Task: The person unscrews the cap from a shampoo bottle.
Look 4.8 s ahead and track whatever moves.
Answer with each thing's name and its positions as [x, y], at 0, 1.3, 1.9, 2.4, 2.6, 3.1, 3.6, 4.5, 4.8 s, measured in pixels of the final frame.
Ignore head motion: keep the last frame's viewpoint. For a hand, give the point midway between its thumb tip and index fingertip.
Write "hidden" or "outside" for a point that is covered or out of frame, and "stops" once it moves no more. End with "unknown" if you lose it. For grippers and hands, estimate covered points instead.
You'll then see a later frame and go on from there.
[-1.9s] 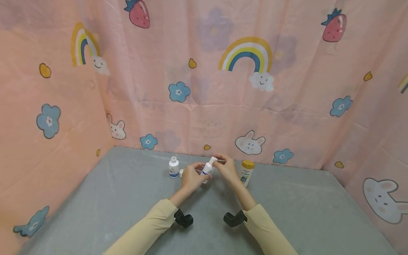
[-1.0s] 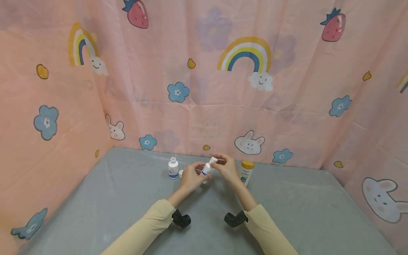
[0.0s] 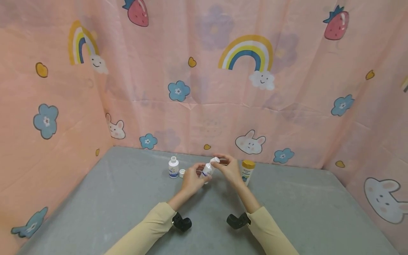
small white screw cap: [215, 160] [217, 161] [217, 161] [217, 162] [217, 164] [216, 167] [214, 172] [213, 176] [213, 176]
left hand: [215, 170] [212, 168] [211, 168] [211, 169] [211, 169] [210, 168] [206, 167] [210, 173] [215, 179]
right hand: [219, 158] [221, 159] [222, 159] [222, 160] [221, 162] [220, 166] [218, 171] [218, 174] [222, 172]

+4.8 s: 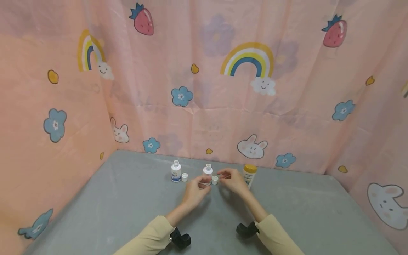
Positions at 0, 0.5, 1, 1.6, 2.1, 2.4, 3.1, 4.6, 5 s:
left hand: [217, 182] [230, 187] [242, 182] [249, 178] [252, 177] [252, 178] [253, 178] [248, 178] [249, 179]
right hand: [224, 176] [234, 174] [245, 165] [258, 160] [257, 162] [255, 163] [255, 164] [253, 168] [254, 171]

